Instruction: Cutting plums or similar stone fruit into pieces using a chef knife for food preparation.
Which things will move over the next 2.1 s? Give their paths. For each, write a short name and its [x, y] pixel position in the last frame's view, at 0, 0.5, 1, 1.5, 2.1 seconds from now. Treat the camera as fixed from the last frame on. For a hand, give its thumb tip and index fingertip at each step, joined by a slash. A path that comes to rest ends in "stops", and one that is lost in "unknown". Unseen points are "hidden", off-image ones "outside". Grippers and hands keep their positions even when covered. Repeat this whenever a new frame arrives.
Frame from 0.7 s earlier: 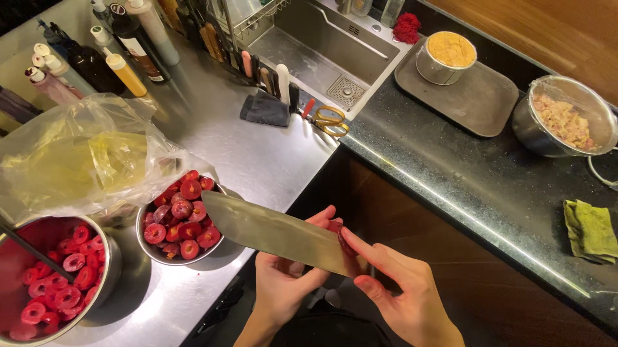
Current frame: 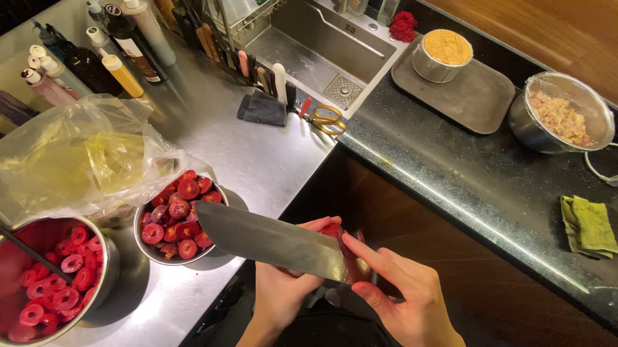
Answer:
large chef knife: [280, 246] [286, 239] [276, 258] [289, 239] [345, 195]
left hand: [331, 267]/[326, 220] [333, 269]/[328, 226] [330, 259]/[337, 221] [335, 263]/[328, 225] [331, 242]/[326, 205]
right hand: [349, 287]/[353, 237] [355, 287]/[355, 237] [349, 298]/[355, 238] [357, 290]/[356, 242] [378, 244]/[359, 267]

